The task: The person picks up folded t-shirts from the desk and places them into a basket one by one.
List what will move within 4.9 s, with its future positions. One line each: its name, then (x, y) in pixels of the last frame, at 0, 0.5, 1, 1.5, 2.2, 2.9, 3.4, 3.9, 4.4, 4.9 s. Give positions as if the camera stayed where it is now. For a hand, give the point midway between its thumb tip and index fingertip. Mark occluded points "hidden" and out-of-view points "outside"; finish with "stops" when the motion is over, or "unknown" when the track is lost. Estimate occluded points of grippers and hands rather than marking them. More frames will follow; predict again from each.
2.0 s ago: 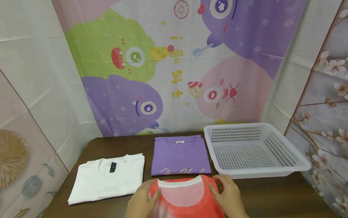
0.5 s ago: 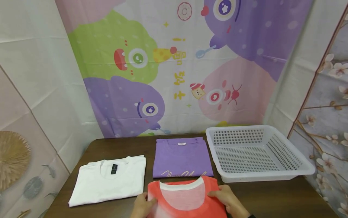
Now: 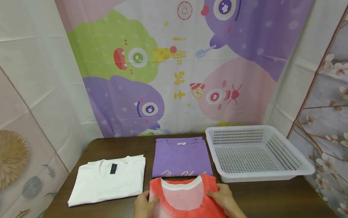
red and pink folded t-shirt: (186, 201) (187, 199) (191, 198) (200, 194) (222, 180) (239, 168) (248, 162) (251, 156) (253, 150) (258, 145)
left hand: (155, 191) (160, 188) (165, 186) (171, 180) (189, 167) (205, 156) (213, 150) (216, 146) (218, 139) (225, 133)
right hand: (204, 187) (203, 186) (206, 185) (216, 179) (240, 161) (259, 151) (267, 145) (272, 140) (275, 135) (282, 132)

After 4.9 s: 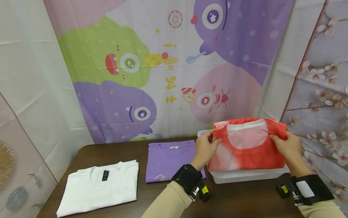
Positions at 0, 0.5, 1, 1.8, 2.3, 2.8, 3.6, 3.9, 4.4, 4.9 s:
red and pink folded t-shirt: (247, 145) (248, 145) (249, 147) (249, 153) (250, 155) (250, 156) (247, 156) (241, 156) (236, 157) (236, 158)
left hand: (216, 135) (217, 136) (220, 137) (220, 150) (220, 155) (221, 157) (221, 157) (218, 156) (220, 165) (215, 170)
right hand: (269, 132) (269, 134) (269, 138) (270, 146) (270, 149) (270, 153) (262, 153) (257, 152) (253, 151) (257, 146)

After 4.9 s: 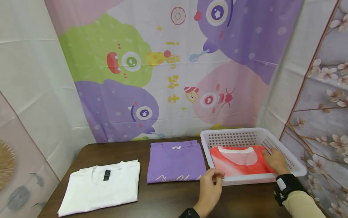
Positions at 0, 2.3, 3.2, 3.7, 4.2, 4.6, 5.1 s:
left hand: (218, 172) (204, 181) (190, 174) (166, 168) (154, 172) (150, 172) (153, 171)

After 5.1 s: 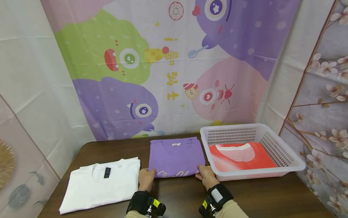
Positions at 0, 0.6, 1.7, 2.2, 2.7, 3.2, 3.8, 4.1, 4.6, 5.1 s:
purple folded t-shirt: (177, 157) (177, 161) (178, 179) (179, 182) (180, 194) stops
left hand: (153, 169) (150, 171) (149, 187) (147, 188) (146, 204) (148, 197) (151, 184) (151, 183) (152, 181) (154, 181)
right hand: (194, 165) (197, 171) (203, 183) (205, 186) (210, 199) (206, 189) (202, 179) (200, 179) (199, 177) (198, 176)

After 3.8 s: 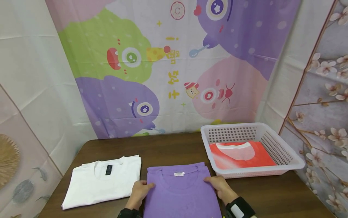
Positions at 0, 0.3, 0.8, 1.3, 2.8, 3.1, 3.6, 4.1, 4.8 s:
purple folded t-shirt: (181, 194) (181, 195) (181, 194) (181, 192) (192, 185) (196, 183) (203, 179) (211, 172) (224, 164)
left hand: (152, 181) (152, 181) (153, 179) (155, 178) (161, 172) (164, 170) (168, 164) (176, 158) (187, 151)
right hand: (202, 177) (201, 177) (200, 175) (199, 174) (212, 167) (216, 166) (222, 160) (230, 155) (246, 147)

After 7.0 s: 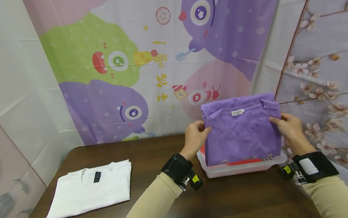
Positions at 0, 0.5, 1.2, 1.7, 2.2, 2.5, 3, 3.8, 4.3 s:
purple folded t-shirt: (242, 130) (243, 130) (244, 142) (245, 143) (245, 146) (243, 146) (237, 146) (227, 147) (227, 150)
left hand: (207, 126) (209, 127) (213, 140) (215, 143) (215, 145) (214, 147) (210, 146) (199, 149) (195, 152)
right hand: (266, 115) (266, 118) (265, 132) (266, 134) (266, 139) (262, 141) (254, 144) (246, 139) (242, 142)

